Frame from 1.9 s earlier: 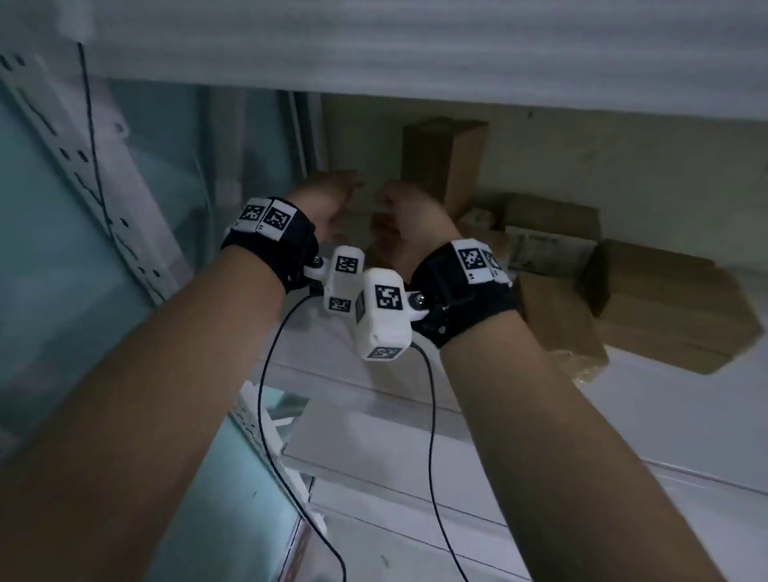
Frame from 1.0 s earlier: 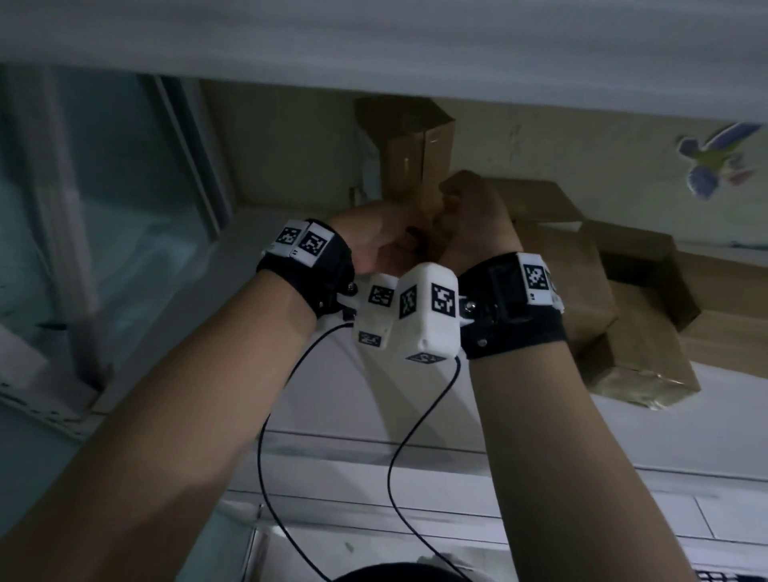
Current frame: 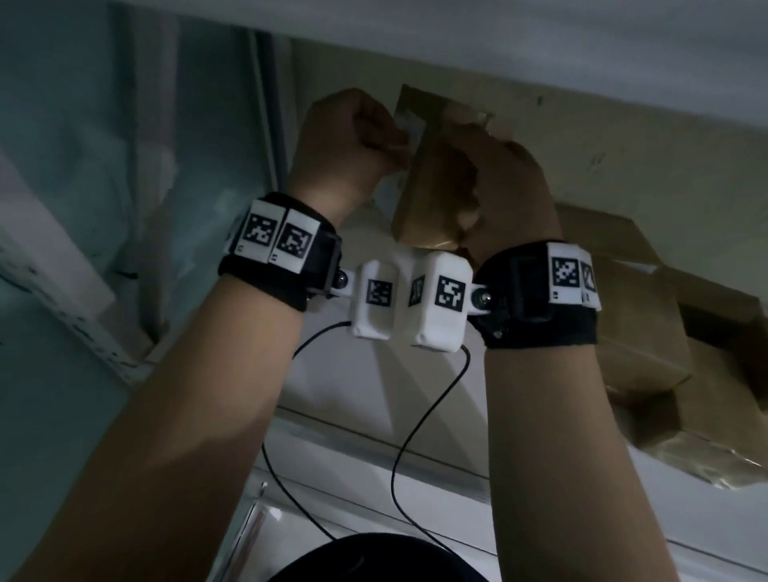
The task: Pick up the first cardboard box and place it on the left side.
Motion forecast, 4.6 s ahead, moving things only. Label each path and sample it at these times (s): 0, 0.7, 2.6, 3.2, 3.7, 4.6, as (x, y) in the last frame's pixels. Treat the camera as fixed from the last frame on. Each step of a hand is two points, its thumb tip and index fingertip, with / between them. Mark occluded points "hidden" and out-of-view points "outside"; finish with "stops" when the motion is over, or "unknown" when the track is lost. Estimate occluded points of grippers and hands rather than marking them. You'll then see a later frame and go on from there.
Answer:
tall cardboard box with white label: (437, 172) (338, 172) (356, 168) (374, 165) stops
small flat cardboard box with white label: (468, 221) (468, 221) (468, 221) (468, 221) (491, 238) (493, 249)
left hand: (410, 160)/(391, 140) (288, 167)/(264, 107) (338, 205)/(326, 214) (434, 193)/(428, 194) (437, 210)/(438, 210) (460, 214)/(462, 223)
right hand: (450, 136)/(454, 142) (382, 151)/(381, 155) (364, 201)/(379, 196) (507, 261)/(506, 254) (515, 257)/(523, 240) (507, 222)/(468, 239)

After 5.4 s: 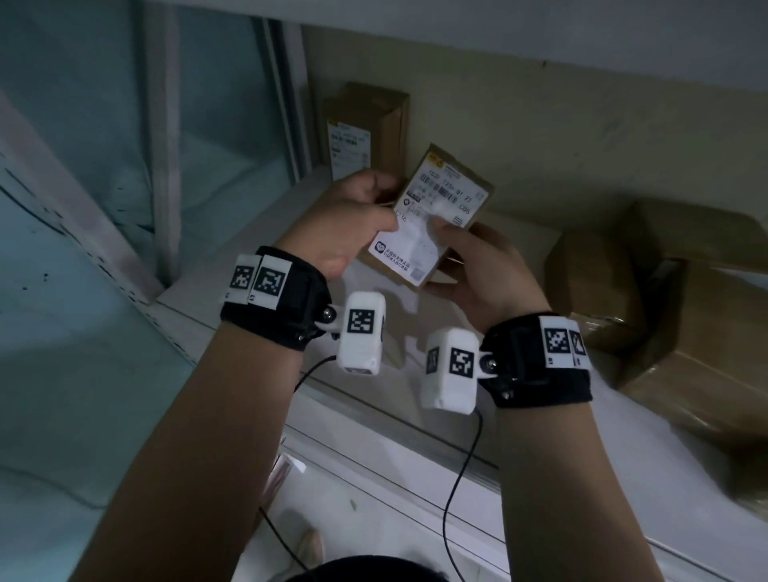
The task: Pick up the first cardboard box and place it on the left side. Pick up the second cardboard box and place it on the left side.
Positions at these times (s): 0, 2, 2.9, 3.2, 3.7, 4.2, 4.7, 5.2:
small flat cardboard box with white label: (428, 216) (431, 153) stops
slim cardboard box with white label: (594, 288) (594, 288) (594, 288) (594, 288) (593, 293) (618, 281) (639, 284) (632, 270)
left hand: (395, 233)/(407, 196) (367, 118)/(368, 123) (460, 83)/(438, 95) (554, 178)/(540, 197) (594, 231)/(603, 248) (575, 267)/(602, 244) (657, 258)/(596, 224) (590, 319)/(605, 219)
right hand: (435, 227)/(433, 226) (430, 176)/(449, 179) (533, 200)/(531, 179) (632, 242)/(634, 235) (638, 262)/(635, 259) (667, 293)/(643, 270) (741, 315)/(633, 299) (739, 304)/(692, 270)

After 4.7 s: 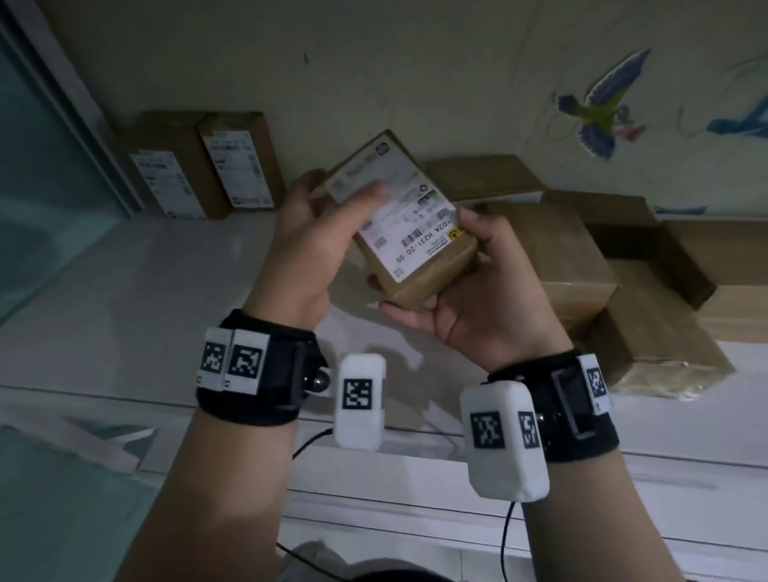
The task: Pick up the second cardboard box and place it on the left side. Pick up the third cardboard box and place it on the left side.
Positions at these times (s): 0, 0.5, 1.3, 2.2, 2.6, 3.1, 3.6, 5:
slim cardboard box with white label: (401, 220) (388, 208) (252, 143) (260, 90) (281, 113) (301, 156) (292, 162) (287, 158)
left hand: (384, 189)/(356, 179) (360, 257)/(353, 172) (250, 128)/(256, 120) (216, 51)/(234, 70) (249, 78)/(258, 60) (255, 126)/(257, 95) (243, 132)/(237, 133) (482, 217)/(467, 219)
right hand: (454, 217)/(400, 234) (440, 207)/(435, 197) (291, 178)/(308, 148) (237, 78)/(273, 76) (258, 109)/(293, 104) (295, 161)/(319, 147) (286, 166)/(320, 171) (492, 232)/(520, 233)

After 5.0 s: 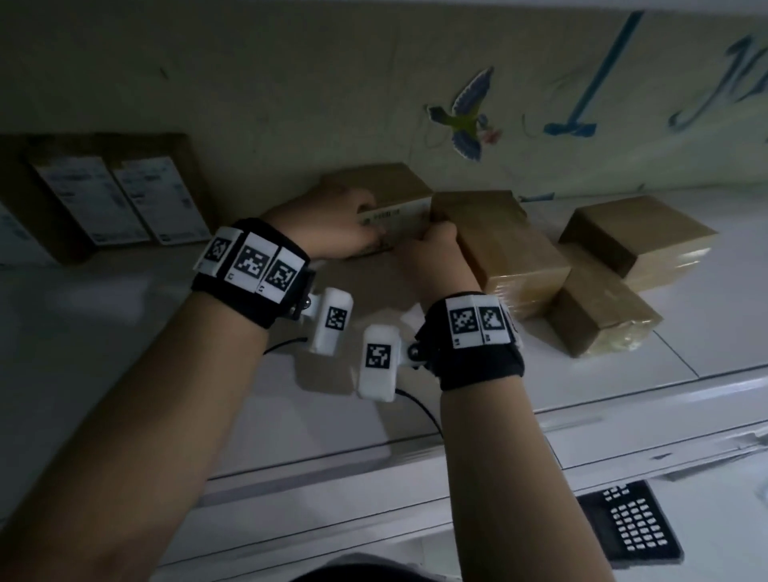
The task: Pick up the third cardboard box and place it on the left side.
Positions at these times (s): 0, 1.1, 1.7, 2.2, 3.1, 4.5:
deep cardboard box with label on narrow side: (384, 202) (348, 224) (293, 234) (182, 221) (191, 210) (230, 216)
left hand: (385, 226)/(370, 228) (313, 214)/(309, 232) (290, 239)/(271, 238) (141, 219)/(165, 220) (106, 230)/(105, 176) (118, 168)/(133, 118)
right hand: (396, 239)/(421, 235) (362, 205)/(387, 198) (296, 217)/(327, 192) (245, 203)/(245, 225) (254, 167)/(205, 202) (215, 208)/(239, 159)

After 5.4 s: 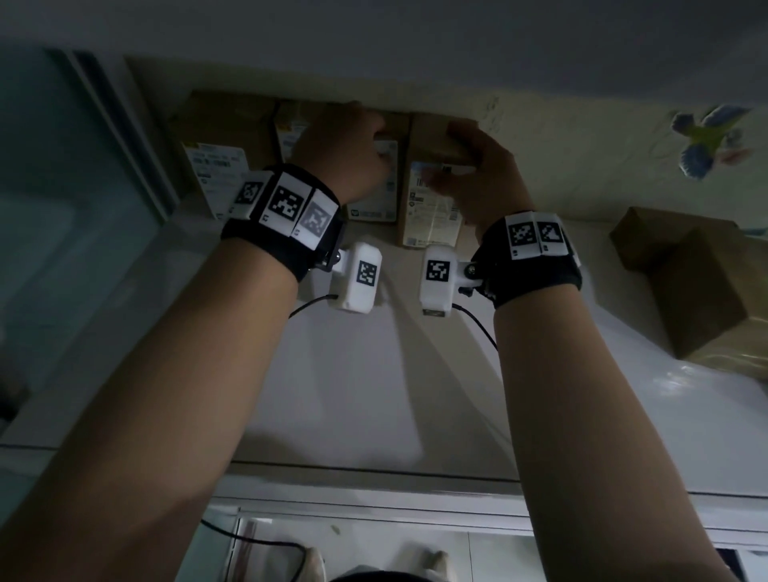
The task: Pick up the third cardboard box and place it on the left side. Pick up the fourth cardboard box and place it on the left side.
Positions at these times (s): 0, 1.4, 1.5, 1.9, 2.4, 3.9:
wide taped cardboard box with white label: (716, 298) (716, 298) (716, 298) (716, 298) (716, 298) (632, 287)
left hand: (383, 155)/(378, 145) (420, 176)/(378, 140) (420, 155)/(380, 137) (410, 163)/(415, 162) (563, 219)/(566, 220) (692, 327)/(650, 312)
right hand: (426, 168)/(452, 127) (457, 267)/(471, 252) (456, 274)/(469, 261) (487, 285)/(478, 271) (611, 270)/(596, 253) outside

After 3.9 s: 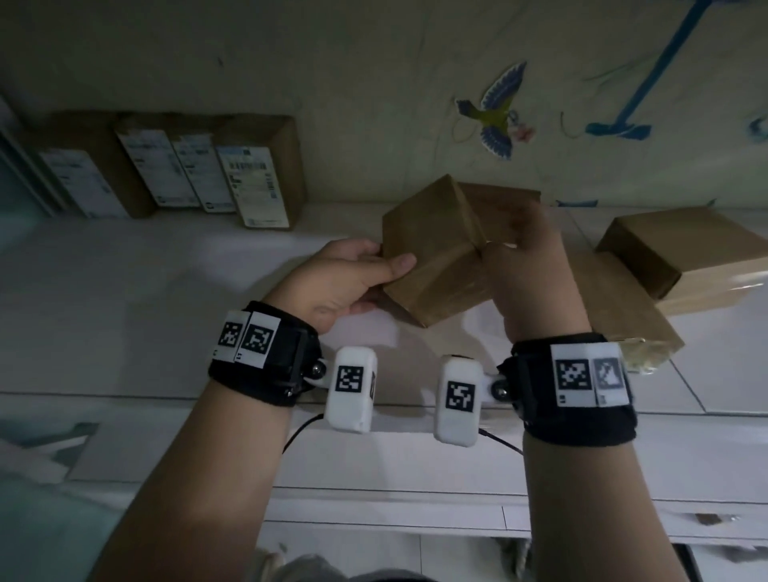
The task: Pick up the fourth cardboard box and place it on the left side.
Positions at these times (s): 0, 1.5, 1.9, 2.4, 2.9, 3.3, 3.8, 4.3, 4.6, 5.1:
wide taped cardboard box with white label: (446, 252) (426, 210) (409, 220) (414, 202) (416, 253) (414, 264) (395, 248) (359, 224) (363, 206) (352, 194)
left hand: (412, 259)/(404, 257) (406, 210)/(418, 206) (426, 214)/(419, 195) (400, 211)/(363, 183) (431, 273)/(430, 209) (437, 258)/(397, 208) (372, 195)/(391, 225) (333, 156)/(335, 140) (291, 88)/(284, 82) (249, 133)/(265, 147)
right hand: (489, 236)/(486, 201) (475, 225)/(479, 209) (451, 245)/(482, 201) (457, 238)/(505, 195) (459, 241)/(548, 158) (448, 252)/(457, 221) (429, 247)/(416, 252) (369, 231)/(406, 202) (352, 205)/(402, 171) (328, 192)/(378, 157)

